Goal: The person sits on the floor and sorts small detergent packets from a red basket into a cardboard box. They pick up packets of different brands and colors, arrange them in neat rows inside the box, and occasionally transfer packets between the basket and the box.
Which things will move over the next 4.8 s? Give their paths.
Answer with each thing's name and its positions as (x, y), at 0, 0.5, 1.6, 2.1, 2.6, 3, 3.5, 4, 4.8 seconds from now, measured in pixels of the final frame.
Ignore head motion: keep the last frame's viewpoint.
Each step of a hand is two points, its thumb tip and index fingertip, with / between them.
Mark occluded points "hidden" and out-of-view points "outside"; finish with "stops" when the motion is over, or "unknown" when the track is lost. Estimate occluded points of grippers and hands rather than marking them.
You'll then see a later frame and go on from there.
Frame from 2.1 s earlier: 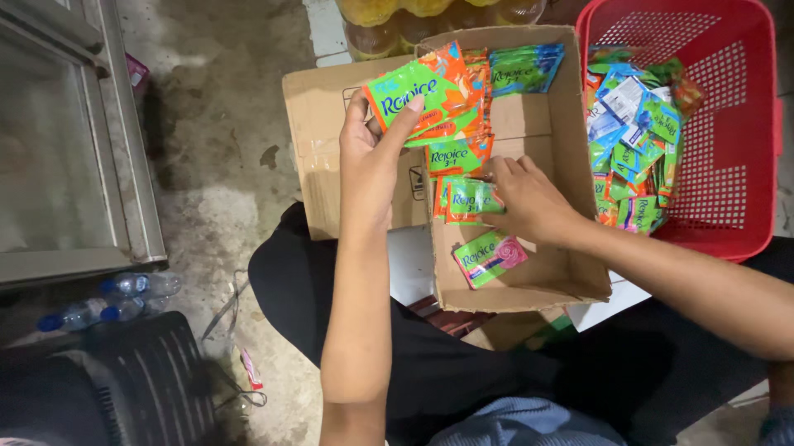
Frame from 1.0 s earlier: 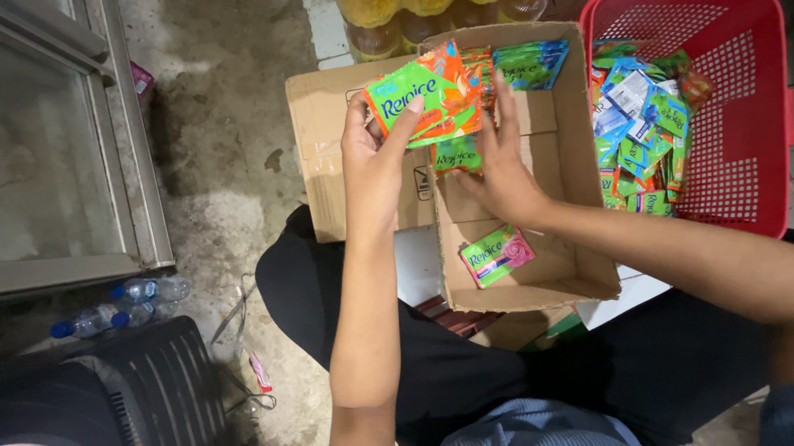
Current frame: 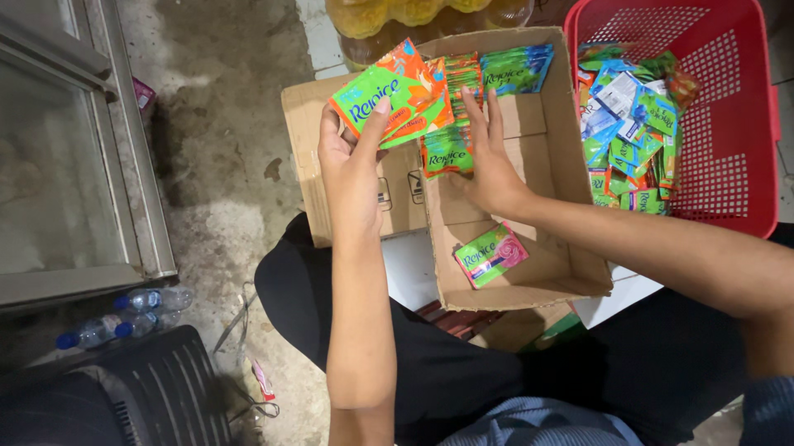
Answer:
bunch of green and orange Rejoice sachets: (392, 97) (392, 98) (477, 145) (381, 101) (388, 104) (389, 106) (399, 106) stops
green and orange Rejoice sachet: hidden hidden hidden (468, 163) (443, 164) stops
left hand: (380, 108)/(364, 91) (381, 107)/(364, 89) (480, 159)/(466, 112) (373, 110)/(351, 93) (380, 112)/(358, 97) (377, 113)/(358, 99) (389, 111)/(366, 95) stops
right hand: (449, 180)/(468, 90) (451, 178)/(471, 88) (507, 132)/(507, 108) (485, 160)/(490, 149) (451, 189)/(456, 144) (455, 182)/(452, 109) (455, 175)/(454, 99) (453, 176)/(449, 114) (454, 185)/(444, 138)

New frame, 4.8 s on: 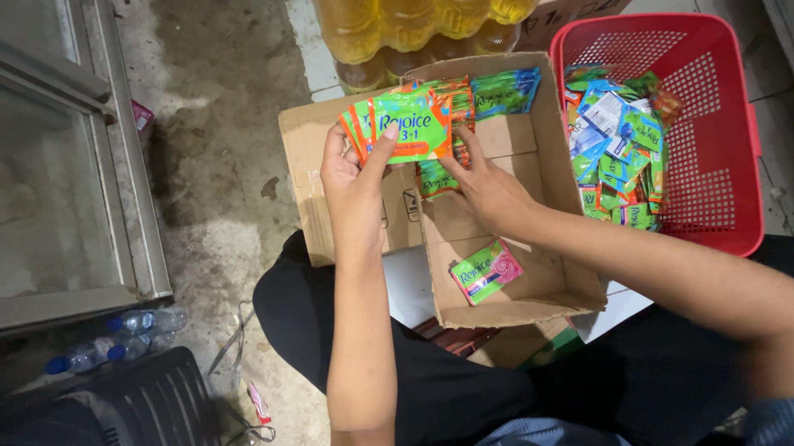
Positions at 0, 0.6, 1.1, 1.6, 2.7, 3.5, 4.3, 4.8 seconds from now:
bunch of green and orange Rejoice sachets: (399, 126) (403, 127) (402, 124) (429, 137) (385, 128) (382, 127) (409, 140) (390, 131)
green and orange Rejoice sachet with blue stripe: hidden hidden hidden hidden hidden hidden (458, 151) (443, 188)
left hand: (390, 131)/(370, 115) (393, 130)/(373, 113) (395, 124)/(377, 111) (426, 141)/(408, 119) (373, 126)/(366, 120) (372, 126)/(362, 120) (410, 132)/(408, 125) (371, 124)/(375, 121)
right hand: (452, 199)/(442, 154) (463, 201)/(446, 152) (466, 204)/(448, 141) (469, 154)/(470, 74) (454, 194)/(458, 160) (448, 201)/(425, 151) (446, 165)/(455, 89) (450, 208)/(453, 190)

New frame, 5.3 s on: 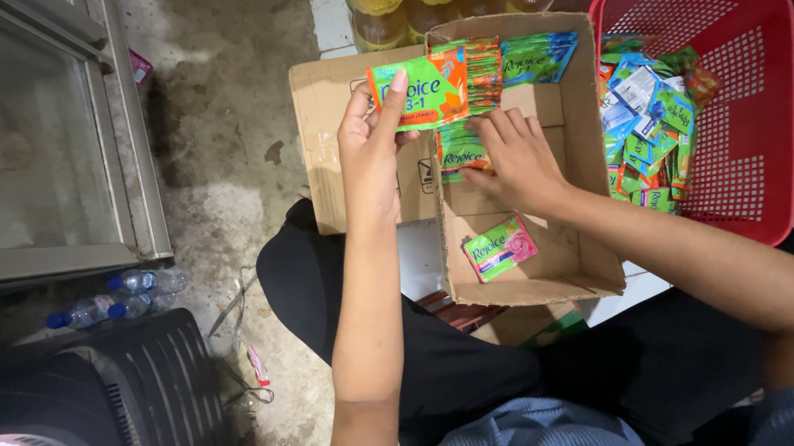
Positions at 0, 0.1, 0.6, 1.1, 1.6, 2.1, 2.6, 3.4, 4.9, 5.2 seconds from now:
bunch of green and orange Rejoice sachets: (419, 92) (419, 90) (482, 125) (467, 178) (459, 163) hidden hidden hidden hidden hidden
left hand: (397, 81)/(402, 80) (398, 83)/(400, 80) (472, 124)/(469, 115) (424, 105)/(421, 87) (419, 94)/(417, 81) (431, 96)/(431, 83) (440, 100)/(440, 87) (635, 156)/(644, 132) (601, 150)/(629, 128) (605, 146)/(636, 122)
right hand: (466, 176)/(471, 127) (466, 176)/(471, 126) (486, 133)/(487, 88) (472, 200)/(473, 166) (466, 181)/(460, 128) (479, 178)/(448, 139) (474, 178)/(446, 139) (722, 90)/(733, 65) (619, 146)/(614, 125) (600, 153)/(625, 126)

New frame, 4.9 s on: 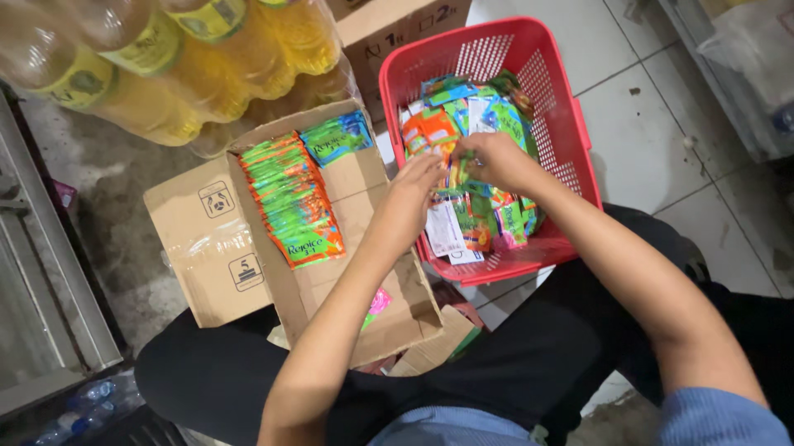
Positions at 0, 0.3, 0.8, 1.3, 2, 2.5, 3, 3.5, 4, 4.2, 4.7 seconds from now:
yellow Rejoice sachet: hidden (453, 191) (461, 178) (483, 169) (466, 226) stops
handful of green and orange Rejoice sachets: hidden hidden hidden hidden (482, 163) (458, 191) (459, 215) stops
green and orange Rejoice sachet: hidden hidden hidden hidden hidden hidden hidden (459, 162) (441, 151) (455, 139) (462, 143)
left hand: (428, 195)/(444, 171) (429, 191)/(446, 166) (432, 190)/(444, 164) (431, 189)/(443, 168) (467, 226)/(442, 149) (438, 201)/(438, 184) (438, 205)/(454, 202) (441, 210)/(450, 206) (441, 212)/(452, 208) (439, 211)/(451, 207) (435, 215)/(454, 208)
right hand: (466, 175)/(455, 158) (456, 183)/(472, 153) (469, 161)/(466, 146) (492, 157)/(492, 153) (487, 151)/(487, 137) (502, 148)/(505, 138) (535, 164)/(532, 158) (500, 157)/(499, 117) (449, 165)/(454, 142) (465, 146)/(473, 133) (471, 174)/(482, 145)

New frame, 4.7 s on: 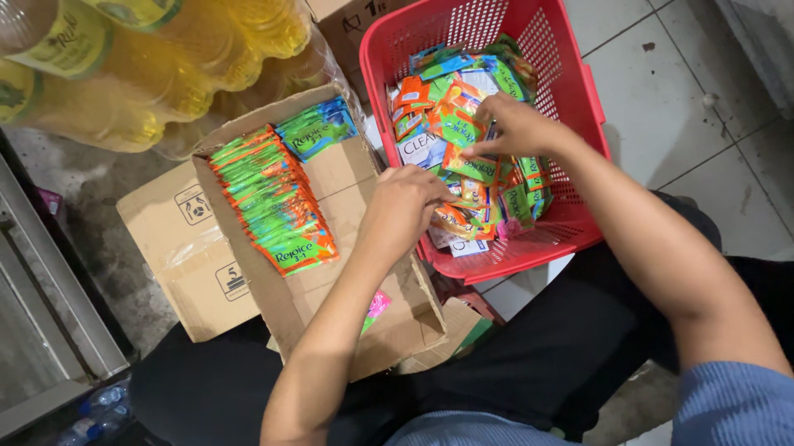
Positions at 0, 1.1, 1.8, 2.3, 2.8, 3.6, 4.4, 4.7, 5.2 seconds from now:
handful of green and orange Rejoice sachets: (454, 206) (460, 202) (449, 178) (462, 193) (463, 196) (469, 204) (461, 203) (433, 196) (290, 256)
green and orange Rejoice sachet: (457, 125) (488, 169) hidden hidden hidden hidden hidden hidden hidden
green and orange Rejoice sachets: hidden hidden hidden hidden hidden hidden (514, 160) (494, 144) (359, 243)
left hand: (432, 206)/(451, 198) (432, 205)/(455, 195) (436, 190)/(449, 147) (419, 195)/(439, 186) (421, 196)/(440, 190) (419, 200)/(444, 186) (411, 200)/(431, 193) (391, 202)/(395, 190) (286, 271)/(290, 248)
right hand: (470, 155)/(481, 123) (494, 165)/(501, 149) (459, 186)/(462, 179) (516, 135)/(520, 129) (533, 150)/(532, 152) (501, 149)/(512, 143) (522, 153)/(524, 153) (512, 135)/(504, 119) (363, 241)/(363, 209)

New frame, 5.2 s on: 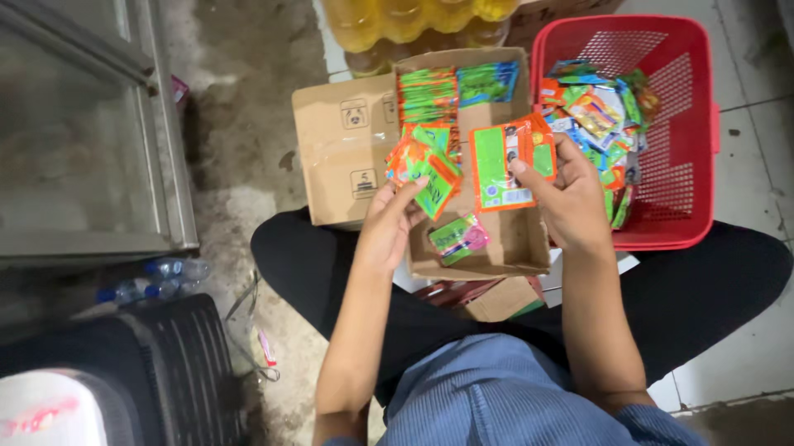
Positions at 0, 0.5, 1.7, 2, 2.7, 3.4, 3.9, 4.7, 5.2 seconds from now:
handful of green and orange Rejoice sachets: (424, 171) (402, 191) (405, 195) (395, 209) (371, 230) (374, 231) (375, 233) (370, 229) (368, 211)
green and orange Rejoice sachets: (511, 164) (453, 175) (426, 196) (424, 213) (424, 183) (415, 169) (416, 165) (407, 167) (402, 161)
left hand: (421, 180)/(422, 167) (420, 199)/(419, 189) (395, 208)/(409, 194) (397, 217)/(406, 219) (370, 229)/(374, 225) (371, 230)/(376, 229) (374, 231)/(379, 231) (368, 229)/(374, 223) (369, 214)/(365, 194)
right hand: (520, 160)/(525, 137) (452, 185)/(452, 184) (416, 223)/(425, 167) (438, 198)/(441, 177) (428, 203)/(438, 177) (427, 190)/(406, 153) (432, 177)/(402, 141) (415, 188)/(399, 132) (392, 220)/(393, 172)

